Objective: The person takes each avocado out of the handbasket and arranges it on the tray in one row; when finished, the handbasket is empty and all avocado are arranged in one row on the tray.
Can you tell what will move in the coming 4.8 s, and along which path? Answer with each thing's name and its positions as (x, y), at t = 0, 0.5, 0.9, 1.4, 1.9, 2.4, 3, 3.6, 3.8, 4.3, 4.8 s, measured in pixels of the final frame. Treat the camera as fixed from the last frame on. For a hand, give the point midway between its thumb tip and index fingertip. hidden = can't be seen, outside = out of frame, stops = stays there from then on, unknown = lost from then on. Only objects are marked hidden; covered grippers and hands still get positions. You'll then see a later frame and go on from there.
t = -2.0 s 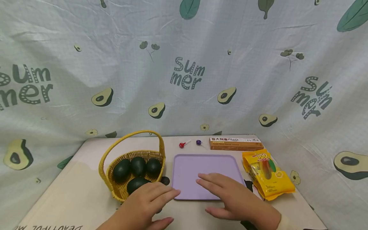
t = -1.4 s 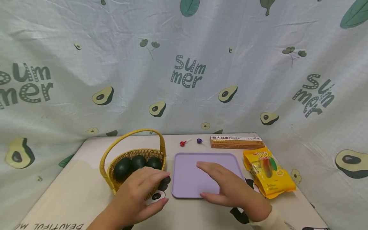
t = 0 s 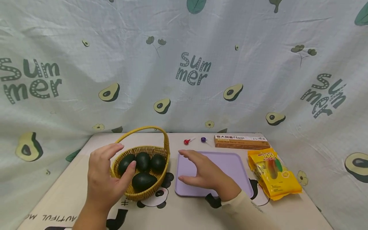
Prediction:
dark green avocado: (158, 163) (158, 163) (158, 163) (158, 163) (158, 163) (158, 163) (156, 168) (153, 163) (152, 162) (150, 158) (150, 157)
left hand: (125, 154) (116, 149) (107, 149) (105, 155) (104, 161) (107, 163) stops
right hand: (177, 165) (165, 158) (159, 155) (153, 150) (148, 152) (144, 153) (143, 160) (146, 165) (146, 166) (145, 159) (144, 159)

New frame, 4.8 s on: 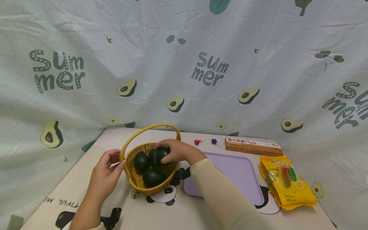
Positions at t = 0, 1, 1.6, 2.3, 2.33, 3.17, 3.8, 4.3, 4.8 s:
dark green avocado: (163, 154) (189, 159) (192, 164) (191, 165) stops
right hand: (156, 155) (182, 161) (187, 163) (186, 165) (186, 165) (178, 156) (162, 156) (149, 164) (143, 171)

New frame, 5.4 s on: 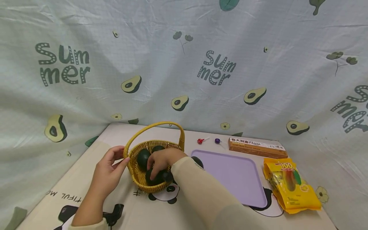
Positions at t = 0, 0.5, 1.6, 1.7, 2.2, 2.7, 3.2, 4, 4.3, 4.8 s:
dark green avocado: (156, 178) (156, 176) (166, 152) (168, 151) (184, 153) (199, 153) (208, 156) (213, 166) stops
right hand: (147, 176) (147, 175) (161, 153) (162, 152) (176, 146) (189, 151) (200, 156) (205, 165) (205, 165) (202, 157)

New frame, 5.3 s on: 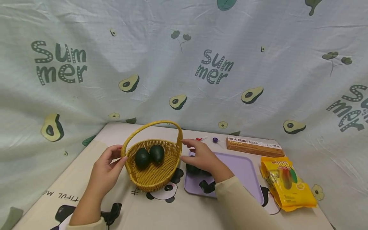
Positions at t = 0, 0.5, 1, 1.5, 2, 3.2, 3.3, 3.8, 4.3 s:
dark green avocado: (157, 154) (157, 154) (157, 154) (156, 153) (156, 153) (166, 149) (170, 150) (196, 153) (216, 156)
right hand: (178, 149) (163, 147) (151, 148) (147, 151) (150, 156) (155, 151) (160, 152) (187, 154) (208, 155)

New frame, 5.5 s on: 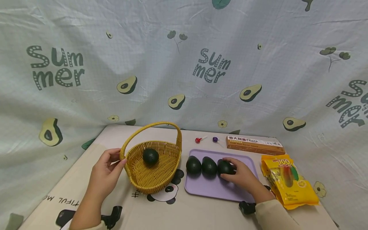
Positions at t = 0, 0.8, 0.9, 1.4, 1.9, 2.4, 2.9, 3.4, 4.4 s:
dark green avocado: (151, 157) (151, 157) (151, 157) (151, 157) (151, 157) (151, 157) (151, 157) (142, 153) (146, 150)
right hand: (219, 167) (209, 156) (205, 156) (184, 151) (165, 147) (153, 146) (142, 152) (141, 160) (149, 148)

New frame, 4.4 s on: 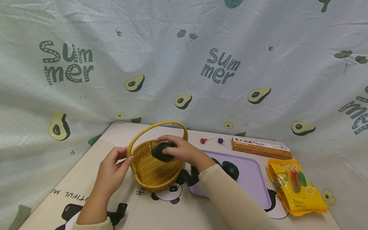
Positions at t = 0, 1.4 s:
dark green avocado: (163, 151) (240, 161)
right hand: (156, 147) (235, 160)

